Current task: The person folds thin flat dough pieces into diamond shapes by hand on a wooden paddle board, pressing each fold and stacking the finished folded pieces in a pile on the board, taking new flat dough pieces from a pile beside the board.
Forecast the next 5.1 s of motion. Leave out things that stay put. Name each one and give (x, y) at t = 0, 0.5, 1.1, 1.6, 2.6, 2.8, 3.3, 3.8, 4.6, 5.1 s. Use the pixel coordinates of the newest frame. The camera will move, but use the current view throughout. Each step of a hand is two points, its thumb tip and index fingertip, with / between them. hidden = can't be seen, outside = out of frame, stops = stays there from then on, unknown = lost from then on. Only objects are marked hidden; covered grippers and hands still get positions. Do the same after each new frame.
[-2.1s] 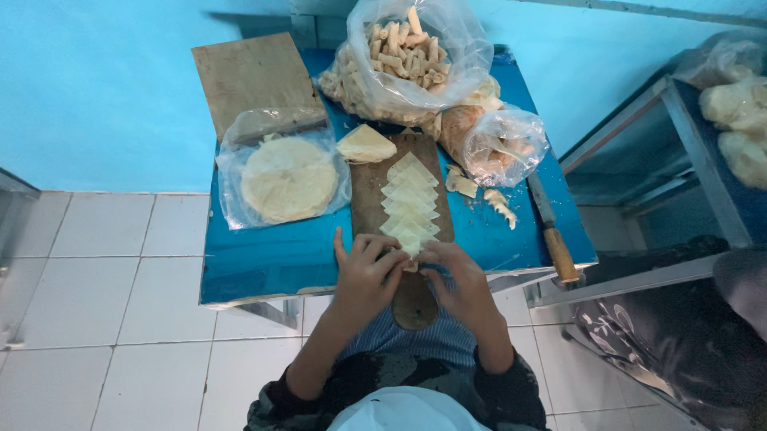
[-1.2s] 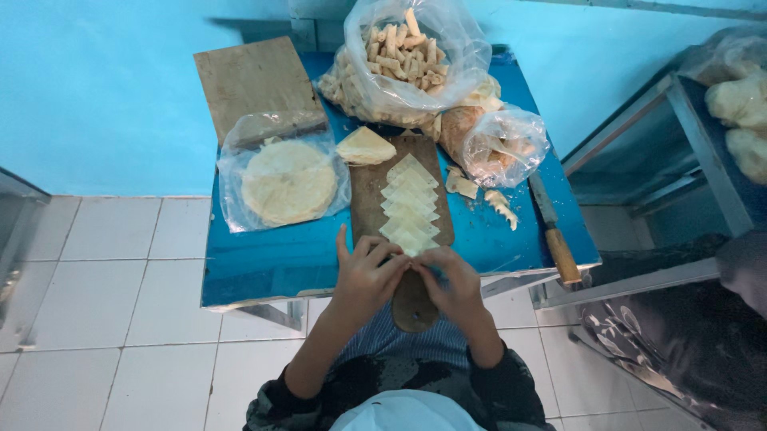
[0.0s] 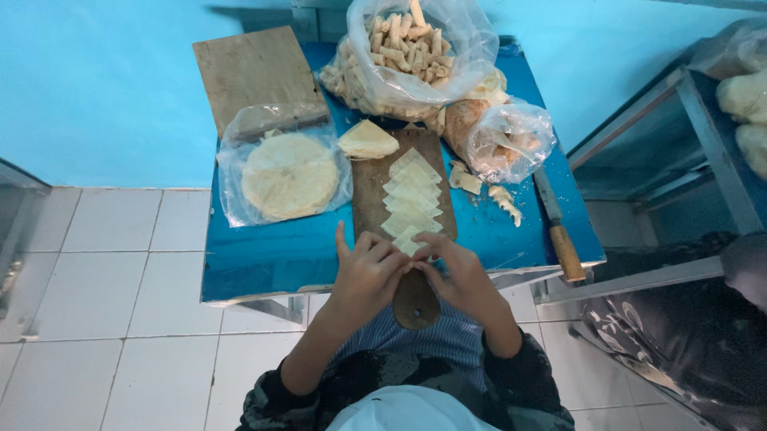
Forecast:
thin pale dough wrapper: (410, 253) (409, 251) (408, 248) (408, 252) (425, 219) (486, 200) hidden hidden hidden hidden
left hand: (407, 267)/(405, 261) (400, 262)/(401, 258) (400, 257)/(401, 250) (398, 251)/(399, 245) (425, 228)/(414, 195) (414, 237)/(411, 210) (393, 244)/(395, 235) (399, 246)/(400, 237) (405, 261)/(405, 238) (406, 235)/(401, 228)
right hand: (419, 265)/(418, 237) (417, 261)/(414, 234) (416, 255)/(411, 228) (417, 252)/(417, 228) (433, 227)/(452, 184) (489, 206)/(540, 187) (430, 251)/(420, 231) (420, 252)/(411, 233) (425, 239)/(424, 215) (431, 237)/(441, 204)

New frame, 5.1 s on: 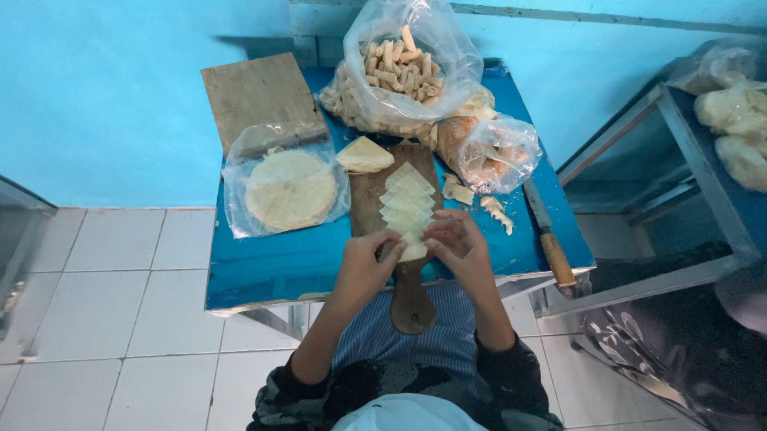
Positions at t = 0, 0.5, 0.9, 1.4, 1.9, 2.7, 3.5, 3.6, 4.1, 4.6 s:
small translucent plastic spoon: (501, 159) (501, 159) (501, 159) (500, 161) (513, 163) (428, 247) (434, 243) (474, 216) (502, 165) (502, 165)
left hand: (403, 246)/(398, 239) (402, 239)/(396, 235) (397, 244)/(395, 233) (399, 251)/(400, 231) (398, 253)/(397, 229) (391, 252)/(389, 231) (389, 252)/(388, 233) (389, 250)/(391, 233) (401, 257)/(400, 252) (403, 260)/(401, 255)
right hand: (427, 248)/(437, 215) (432, 260)/(432, 244) (515, 180)/(531, 169) (510, 151)/(526, 138) (546, 161)/(574, 150) (463, 253)/(487, 235) (478, 263)/(502, 259) (510, 242)/(537, 239) (490, 208)/(523, 197) (417, 255)/(432, 236)

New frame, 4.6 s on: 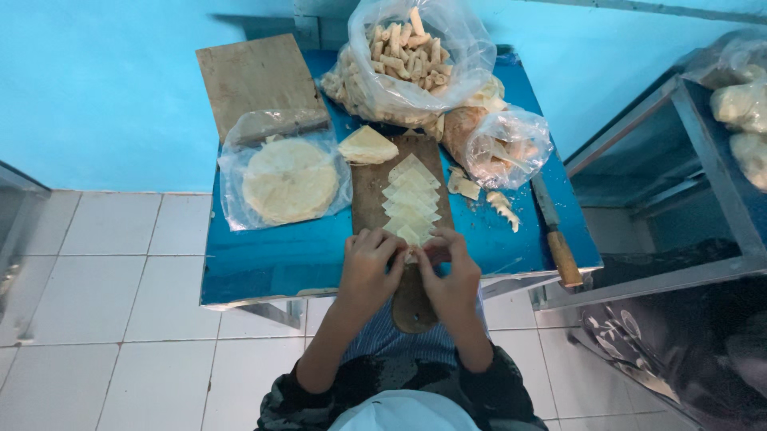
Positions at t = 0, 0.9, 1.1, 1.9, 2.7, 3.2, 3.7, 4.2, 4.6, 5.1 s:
thin pale dough wrapper: (412, 250) (412, 245) (410, 250) (408, 251) (408, 243) (408, 239) (405, 237) (415, 232) (418, 242) (454, 247)
left hand: (404, 254)/(402, 249) (404, 256)/(405, 249) (402, 267)/(402, 260) (404, 263)/(402, 257) (401, 252)/(402, 248) (398, 251)/(400, 242) (393, 233)/(395, 217) (414, 240)/(404, 207) (413, 251)/(418, 235) (415, 257)/(403, 215)
right hand: (418, 250)/(435, 231) (419, 253)/(425, 236) (419, 265)/(424, 253) (416, 263)/(414, 246) (418, 256)/(414, 233) (420, 250)/(411, 227) (416, 239)/(412, 210) (423, 240)/(435, 201) (422, 252)/(442, 198) (466, 245)/(493, 249)

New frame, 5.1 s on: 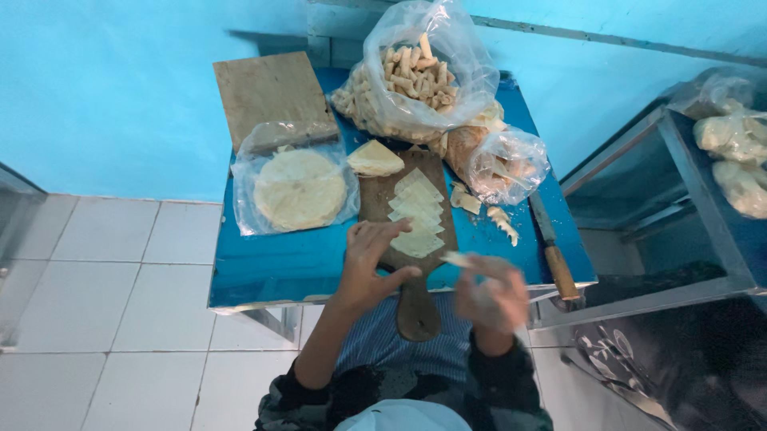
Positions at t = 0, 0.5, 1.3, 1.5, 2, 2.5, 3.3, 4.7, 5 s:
small translucent plastic spoon: (511, 174) (508, 171) (506, 167) (511, 173) (529, 180) (433, 232) (434, 240) (514, 185) (514, 185)
left hand: (417, 268)/(407, 226) (411, 253)/(400, 220) (403, 245)/(390, 220) (400, 243)/(384, 222) (396, 243)/(390, 236) (392, 240)/(392, 231) (392, 244)/(391, 230) (403, 248)/(408, 240) (406, 249)/(409, 243)
right hand: (467, 258)/(494, 261) (504, 159)/(525, 140) (506, 164)/(521, 148) (524, 164)/(542, 152) (556, 182)/(580, 175) (456, 236)/(474, 219) (459, 245)/(475, 230) (432, 243)/(441, 218) (423, 243)/(441, 214)

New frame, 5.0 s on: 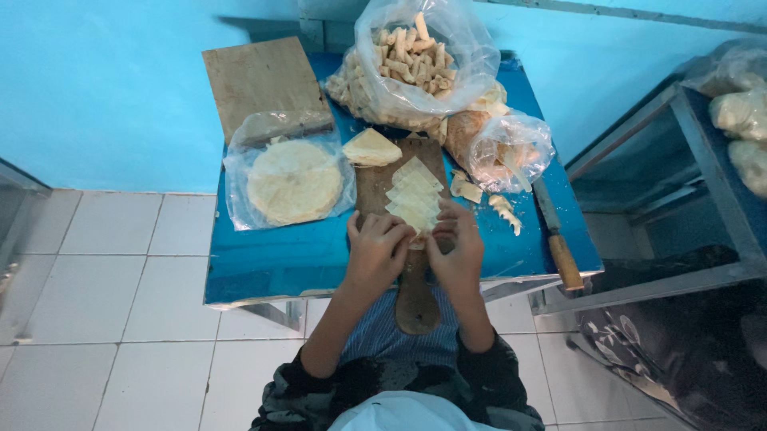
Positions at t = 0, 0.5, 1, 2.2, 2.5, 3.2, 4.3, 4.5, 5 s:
thin pale dough wrapper: (417, 237) (417, 237) (417, 230) (411, 233) (413, 227) (411, 226) (412, 216) (419, 216) (421, 231)
left hand: (406, 240)/(410, 233) (410, 242)/(411, 236) (405, 242)/(410, 237) (406, 247)/(404, 242) (404, 242)/(405, 239) (403, 239)/(404, 232) (399, 224)/(397, 200) (411, 229)/(402, 198) (414, 237)/(415, 208)
right hand: (423, 233)/(442, 203) (427, 249)/(428, 220) (422, 245)/(425, 214) (420, 248)/(418, 223) (423, 239)/(418, 208) (418, 240)/(413, 211) (424, 213)/(427, 190) (430, 221)/(448, 185) (425, 235)/(433, 192)

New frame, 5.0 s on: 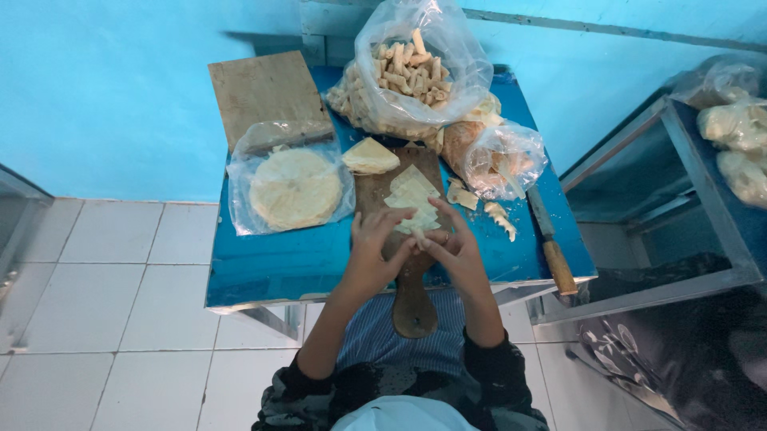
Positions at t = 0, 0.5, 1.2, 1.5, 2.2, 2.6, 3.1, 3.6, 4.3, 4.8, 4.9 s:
small translucent plastic spoon: (512, 177) (512, 177) (512, 177) (512, 177) (514, 169) (515, 166) (501, 164) (519, 170) (442, 207) (437, 216) (436, 216)
left hand: (412, 243)/(413, 214) (415, 250)/(412, 237) (414, 254)/(411, 238) (418, 256)/(411, 232) (414, 247)/(407, 224) (410, 243)/(402, 223) (398, 233)/(390, 217) (393, 226)/(384, 212) (383, 215)/(386, 202) (393, 227)/(415, 214) (392, 228)/(412, 217)
right hand: (423, 241)/(431, 200) (423, 251)/(448, 217) (423, 257)/(452, 220) (430, 251)/(451, 235) (505, 145)/(520, 126) (512, 170)/(523, 156) (503, 158)/(514, 141) (545, 164)/(565, 152) (480, 205)/(498, 191) (468, 216)/(487, 202) (469, 216)/(488, 202)

